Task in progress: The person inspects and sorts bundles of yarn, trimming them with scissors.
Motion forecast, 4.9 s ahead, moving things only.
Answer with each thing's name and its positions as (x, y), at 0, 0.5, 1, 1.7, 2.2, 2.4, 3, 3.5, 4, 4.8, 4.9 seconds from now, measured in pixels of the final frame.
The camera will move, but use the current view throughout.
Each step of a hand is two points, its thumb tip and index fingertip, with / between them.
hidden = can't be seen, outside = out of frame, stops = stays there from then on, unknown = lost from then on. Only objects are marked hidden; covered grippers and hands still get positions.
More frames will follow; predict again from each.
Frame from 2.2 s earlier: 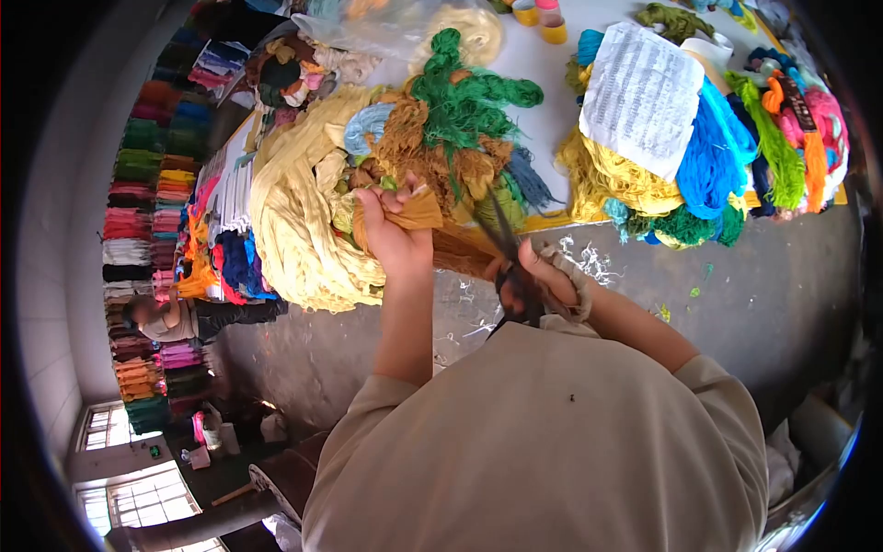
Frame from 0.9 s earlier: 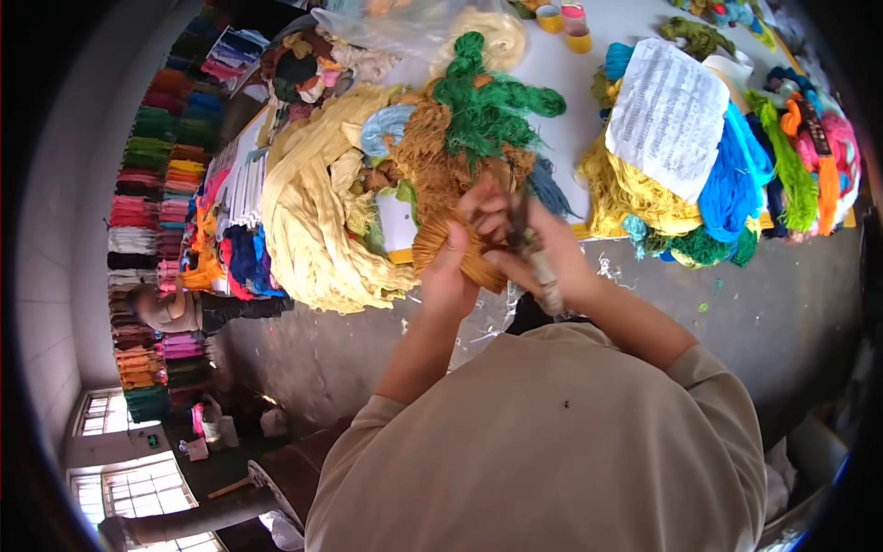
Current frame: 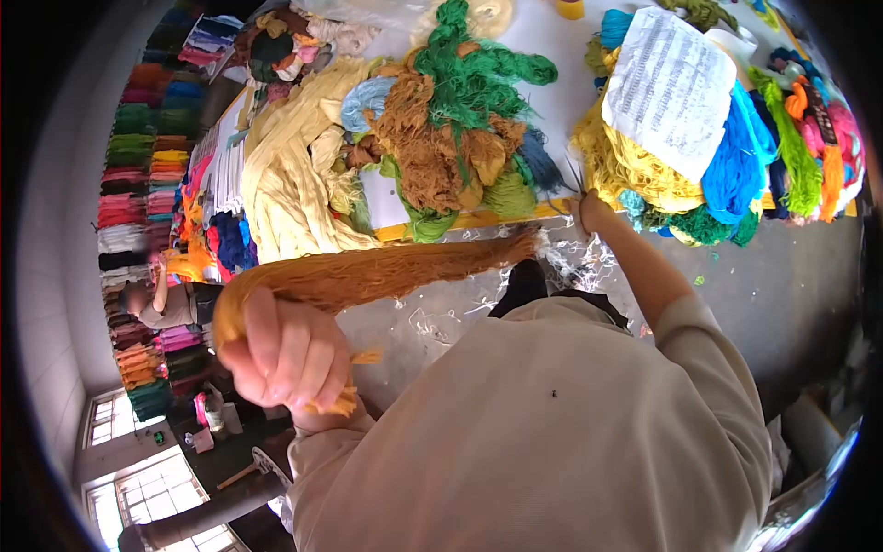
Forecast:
long golden-brown yarn skein: (352, 276) (280, 337) (400, 253) (669, 104) (627, 118) (634, 105) stops
large dark scissors: (581, 197) (570, 183) (570, 183) (570, 183) (570, 183) (570, 183) hidden hidden hidden hidden hidden
dark green yarn bundle: (472, 76) (472, 76) (472, 76) (472, 76) (472, 76) (472, 76) (502, 67) (433, 17) stops
thick bunch of knotted brown yarn: (430, 145) (430, 145) (430, 145) (430, 145) (430, 145) (430, 145) (430, 145) (442, 113) (453, 94) (466, 110) (466, 110)
left hand: (214, 348)/(262, 362) outside/(198, 551) (167, 206)/(175, 207) (471, 116)/(516, 115) (408, 189)/(398, 178) (417, 150)/(397, 130) (369, 132)/(375, 124) (397, 69)/(399, 72) (412, 73)/(415, 65) (364, 102)/(365, 100) (368, 115)/(368, 113)
right hand: (571, 200)/(589, 198) (419, 217)/(406, 212) (571, 322)/(546, 300) (750, 92)/(748, 67) (658, 74)/(663, 39) (494, 122)/(502, 89) (554, 76)/(565, 75) (420, 65)/(453, 55) (438, 57)/(455, 51) (488, 60)/(491, 58) (487, 59)/(489, 58)

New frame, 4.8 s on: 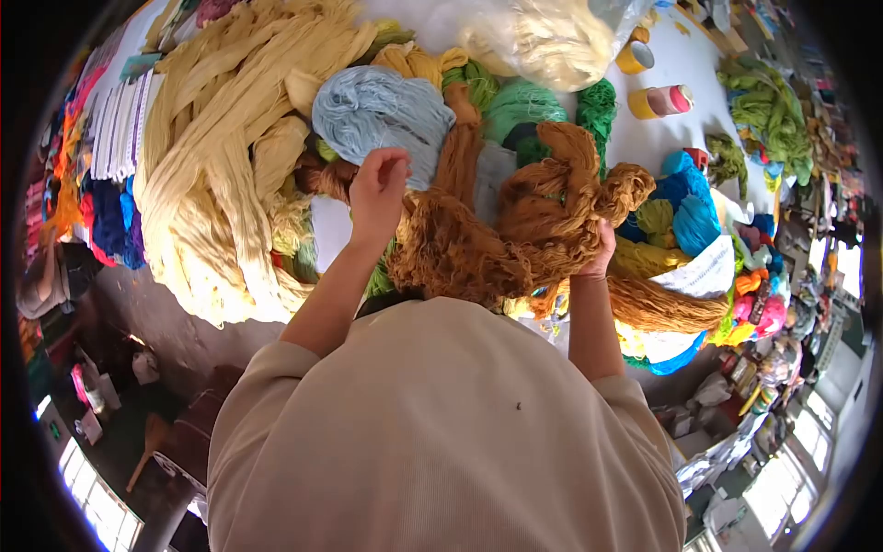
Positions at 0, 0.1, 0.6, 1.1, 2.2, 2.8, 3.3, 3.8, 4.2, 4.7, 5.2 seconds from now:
thick bunch of knotted brown yarn: (524, 228) (526, 229) (532, 225) (538, 209) (144, 210) (191, 205) (203, 194) (210, 194) (209, 196) (222, 207) (222, 207)
left hand: (405, 164)/(405, 155) (403, 188)/(400, 177) (469, 144)/(464, 129) (504, 271)/(469, 210) (133, 345)/(127, 314) (144, 321)/(123, 325) (173, 253)/(154, 254) (181, 273)/(163, 263) (197, 288)/(167, 279) (212, 307)/(172, 307) (337, 299)/(300, 264)
right hand: (602, 221)/(591, 194) (603, 223)/(591, 195) (602, 226)/(586, 197) (586, 246)/(569, 200) (117, 391)/(76, 310) (178, 266)/(132, 239) (178, 253)/(135, 219) (189, 248)/(138, 225) (188, 271)/(154, 253) unknown

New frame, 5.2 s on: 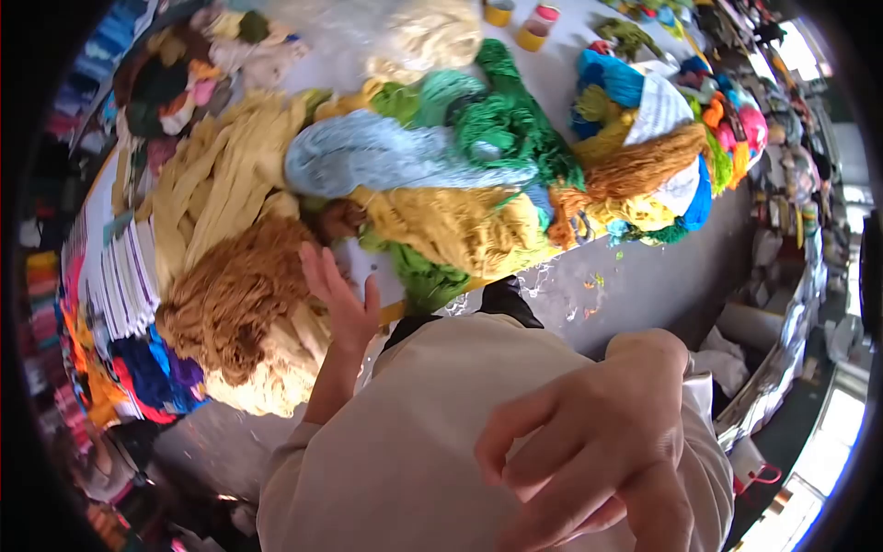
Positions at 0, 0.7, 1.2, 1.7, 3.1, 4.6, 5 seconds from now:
long golden-brown yarn skein: (642, 166) (642, 166) (718, 147) (720, 167) (700, 174) (689, 179) (689, 179)
dark green yarn bundle: (517, 124) (517, 124) (517, 124) (517, 124) (517, 124) (527, 129) (614, 107)
left hand: (372, 276)/(325, 249) (568, 167)/(563, 144) (648, 135)/(642, 134) (638, 135)/(633, 135) (562, 200)/(559, 181) (521, 119)/(518, 101) (605, 67)/(601, 51)
right hand: (570, 539)/outside (684, 193)/(686, 188) (701, 169)/(698, 151) (707, 188)/(705, 175) (698, 188)/(698, 171) (707, 230)/(709, 204) (699, 237)/(705, 215)

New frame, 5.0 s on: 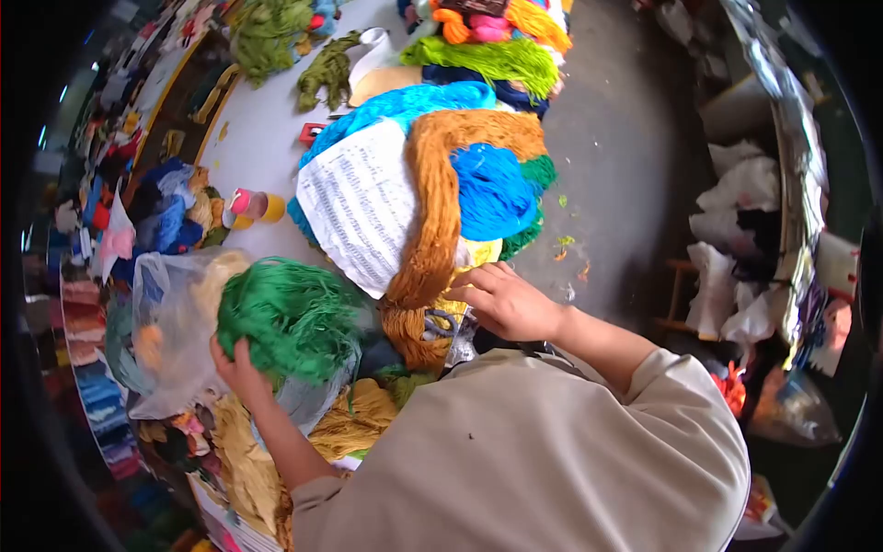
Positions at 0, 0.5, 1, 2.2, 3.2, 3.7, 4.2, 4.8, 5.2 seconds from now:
dark green yarn bundle: (290, 317) (358, 410) (623, 470) (497, 538) outside (308, 546) (285, 532) stops
left hand: (240, 338)/(227, 327) (274, 414)/(258, 375) (555, 467)/(586, 454) (523, 482)/(478, 512) (284, 540)/(276, 548) (285, 539)/(276, 546) (270, 484)/(264, 469) (292, 548)/(367, 491) (282, 506)/(356, 427)
right hand: (481, 315)/(454, 296) (517, 377)/(497, 362) (611, 423)/(552, 402) (544, 520)/(497, 512) (454, 491)/(449, 478) (478, 431)/(481, 419) (533, 341)/(536, 336) (543, 304)/(547, 300) (536, 289)/(540, 286)

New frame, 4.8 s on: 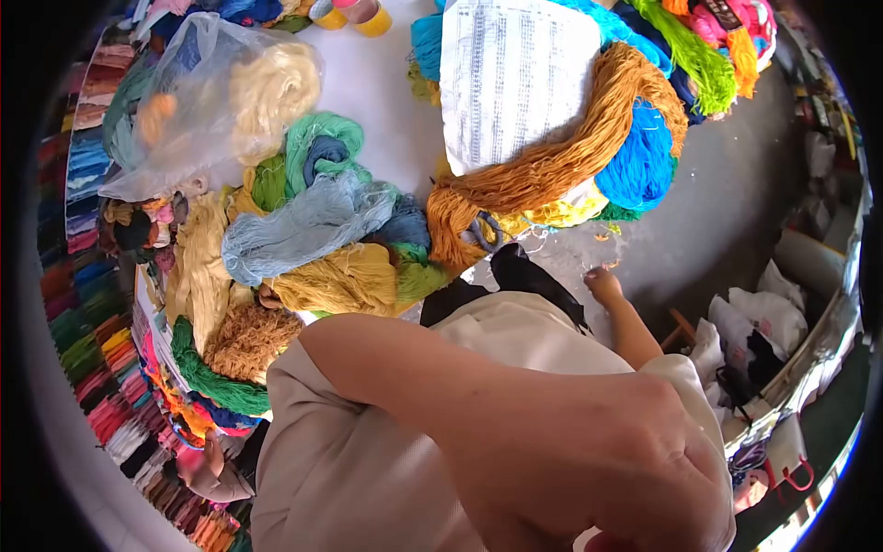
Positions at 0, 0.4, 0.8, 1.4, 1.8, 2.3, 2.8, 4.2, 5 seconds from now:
long golden-brown yarn skein: (573, 163) (573, 163) (573, 163) (573, 163) (573, 163) (573, 163) (573, 163) (615, 208) (370, 423)
left hand: outside outside/(682, 517) outside/(730, 475) outside/(747, 454) outside/(748, 461) (498, 258)/(494, 251) (435, 341)/(432, 346) (594, 237)/(603, 182) (311, 468)/(285, 460)
right hand: (584, 278)/(588, 276) (588, 261)/(591, 260) (585, 249)/(587, 246) (590, 255)/(592, 253) (595, 259)/(597, 258) (599, 295)/(599, 284) (611, 362)/(600, 309) (723, 251)/(714, 214) (357, 544)/(335, 514)

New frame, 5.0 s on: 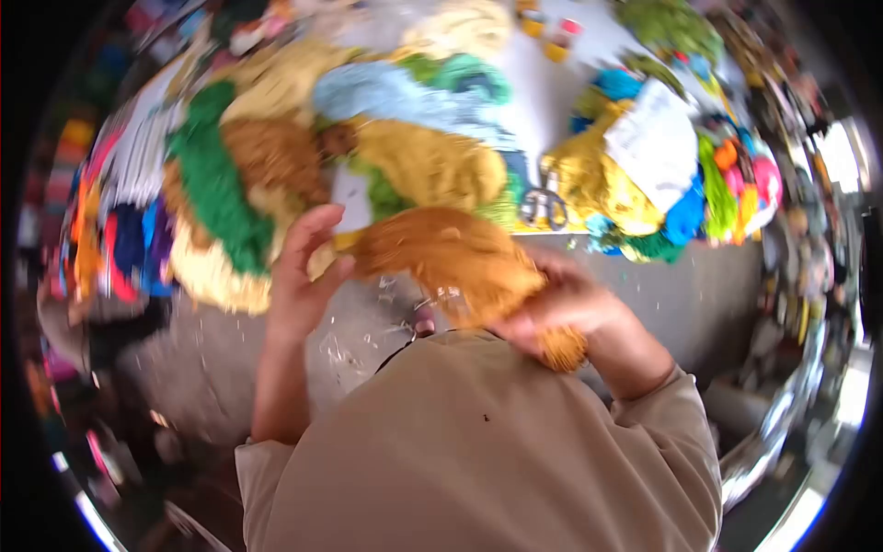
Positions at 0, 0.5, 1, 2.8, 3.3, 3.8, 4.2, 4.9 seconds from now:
long golden-brown yarn skein: (455, 259) (265, 425) (193, 499) (76, 426) (57, 381) (49, 334) (44, 296) (47, 214)
left hand: (347, 259)/(334, 212) (260, 412)/(231, 391) (168, 500)/(163, 485) (71, 432)/(71, 430) (53, 375)/(53, 374) (46, 329)/(46, 328) (42, 292)/(42, 292) (44, 215)/(44, 216)
right hand: (520, 329)/(461, 278) (264, 452)/(231, 439) (197, 436)/(192, 430) (76, 372)/(76, 369) (89, 353)/(90, 350) (50, 314)/(51, 310) unknown

